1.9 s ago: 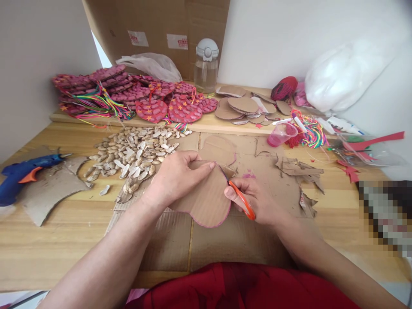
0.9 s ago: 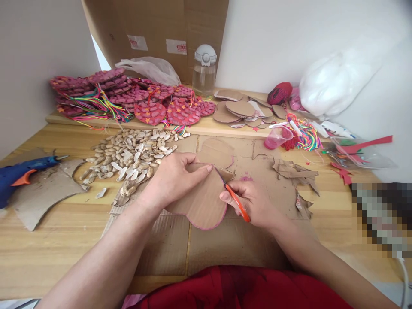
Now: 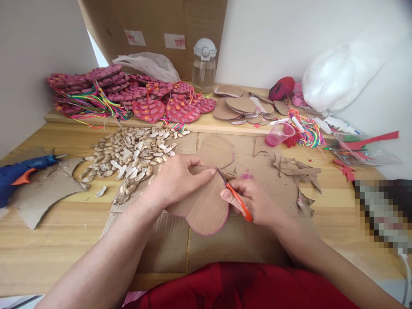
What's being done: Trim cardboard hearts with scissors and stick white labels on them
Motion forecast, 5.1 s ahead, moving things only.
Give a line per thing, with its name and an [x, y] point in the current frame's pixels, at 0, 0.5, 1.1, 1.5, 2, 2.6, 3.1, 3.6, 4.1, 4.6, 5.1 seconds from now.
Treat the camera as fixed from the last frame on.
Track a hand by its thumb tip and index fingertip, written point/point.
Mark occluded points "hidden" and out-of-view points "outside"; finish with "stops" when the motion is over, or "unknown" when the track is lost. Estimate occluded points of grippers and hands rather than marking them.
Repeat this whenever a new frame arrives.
cardboard heart with pink outline: [202, 203] [202, 205] [203, 207] [203, 205] [206, 218] [221, 186] [224, 175] [216, 181] stops
orange-handled scissors: [235, 196] [235, 195] [241, 186] [250, 172] [214, 159] [297, 146] [261, 167] [252, 176] stops
small cardboard offcut: [227, 175] [227, 175] [224, 165] [224, 165] hidden hidden hidden hidden hidden hidden hidden
left hand: [216, 170]/[202, 179] [215, 173]/[202, 181] [218, 174]/[204, 182] [213, 174]/[205, 181] [218, 193]/[211, 196] [215, 170]/[212, 166] [211, 157]/[206, 163] [209, 156]/[206, 158] [206, 158]/[206, 158] [207, 159]/[204, 161] [208, 158]/[202, 161]
right hand: [219, 196]/[235, 205] [219, 196]/[235, 205] [226, 184]/[240, 195] [231, 170]/[238, 172] [209, 162]/[219, 165] [284, 150]/[294, 157] [242, 172]/[250, 172] [236, 180]/[243, 184] [235, 181]/[244, 183] [233, 181]/[244, 185] [232, 181]/[240, 183]

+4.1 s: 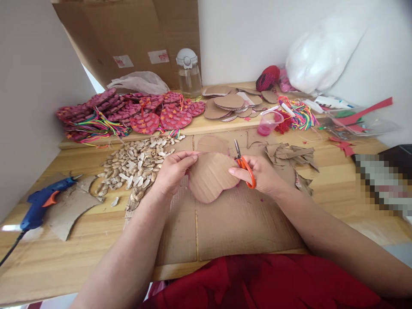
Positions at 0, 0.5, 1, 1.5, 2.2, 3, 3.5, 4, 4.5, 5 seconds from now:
cardboard heart with pink outline: [212, 176] [211, 178] [210, 177] [208, 180] [216, 173] [215, 176] [215, 178] [212, 179] [218, 171] [216, 147]
orange-handled scissors: [243, 166] [241, 168] [242, 167] [241, 166] [250, 159] [248, 161] [246, 162] [244, 163] [253, 155] [254, 155]
left hand: [200, 157]/[201, 157] [201, 157]/[199, 160] [201, 156]/[198, 161] [201, 155]/[195, 162] [198, 151]/[201, 157] [206, 159]/[203, 151] [207, 159]/[203, 154] [205, 158]/[202, 156] [205, 158]/[201, 161] [201, 154]/[199, 160]
right hand: [228, 173]/[239, 174] [227, 173]/[239, 175] [227, 173]/[236, 174] [228, 172]/[236, 174] [234, 163]/[241, 166] [232, 164]/[239, 167] [231, 167]/[237, 169] [229, 168]/[235, 170] [238, 153]/[242, 163] [238, 157]/[242, 161]

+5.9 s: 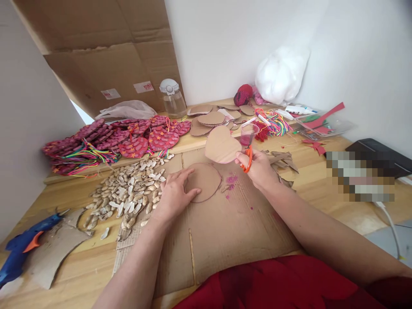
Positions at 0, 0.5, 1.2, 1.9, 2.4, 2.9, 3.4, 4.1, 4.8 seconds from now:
cardboard heart with pink outline: [222, 146] [213, 158] stops
rounded cardboard heart with crease: [203, 182] [206, 185] [206, 189] [169, 165] [167, 165] [151, 163] [140, 163] [150, 159] [142, 159]
orange-handled scissors: [248, 156] [237, 167] [228, 177] [235, 178] [241, 178] [210, 208] [228, 184] hidden hidden
left hand: [197, 188]/[194, 170] [192, 189]/[193, 174] [199, 183]/[195, 184] [159, 164]/[163, 161] [161, 164]/[161, 164] [142, 166]/[145, 164] [133, 167]/[138, 160] [138, 158]/[149, 156] [131, 160]/[140, 155]
right hand: [235, 154]/[238, 157] [225, 168]/[230, 171] [218, 181]/[228, 178] unknown

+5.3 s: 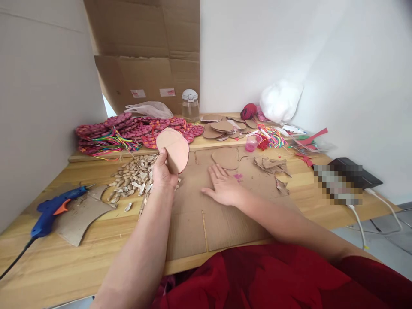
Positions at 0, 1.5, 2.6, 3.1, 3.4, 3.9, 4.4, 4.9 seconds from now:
right hand: [202, 188]/[210, 168] [193, 187]/[195, 164] [204, 191]/[203, 172] [229, 164]/[235, 156] [233, 164]/[238, 153] [243, 176]/[244, 163] [232, 173]/[234, 159] [244, 162]/[249, 158]

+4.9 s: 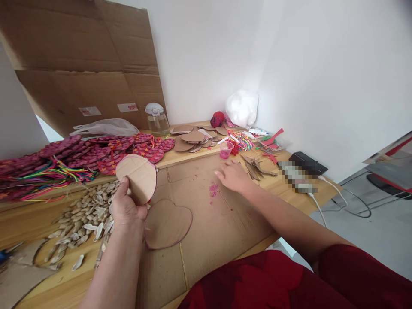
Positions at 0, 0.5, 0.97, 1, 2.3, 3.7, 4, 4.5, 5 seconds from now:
pile of cardboard scraps: [256, 168] [256, 168] [256, 168] [256, 168] [263, 168] [265, 167] [262, 166] [264, 164] [262, 167]
right hand: [218, 172]/[223, 166] [208, 165]/[217, 163] [207, 163]/[214, 158] [208, 164]/[216, 160] [233, 163]/[242, 160] [242, 183]/[243, 170] [239, 179]/[239, 168] [246, 176]/[245, 167] [253, 188]/[254, 183]

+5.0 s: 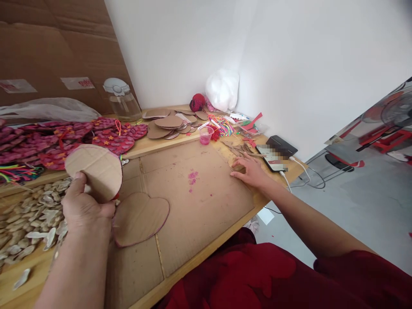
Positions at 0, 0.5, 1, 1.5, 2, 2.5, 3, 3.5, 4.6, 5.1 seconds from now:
cardboard heart with pink outline: [140, 220] [140, 220] [140, 220] [140, 220] [150, 194] [165, 166] [165, 166] [165, 166] hidden hidden
rounded cardboard heart with crease: [95, 172] [94, 172] [99, 170] [96, 171] [101, 169] [114, 169] [140, 174] [163, 184] [158, 173] [160, 165]
right hand: [232, 172]/[233, 167] [233, 161]/[233, 163] [198, 223]/[186, 201] [184, 202]/[182, 184] [160, 209]/[151, 188] [187, 168]/[198, 174] [143, 202]/[146, 198] unknown

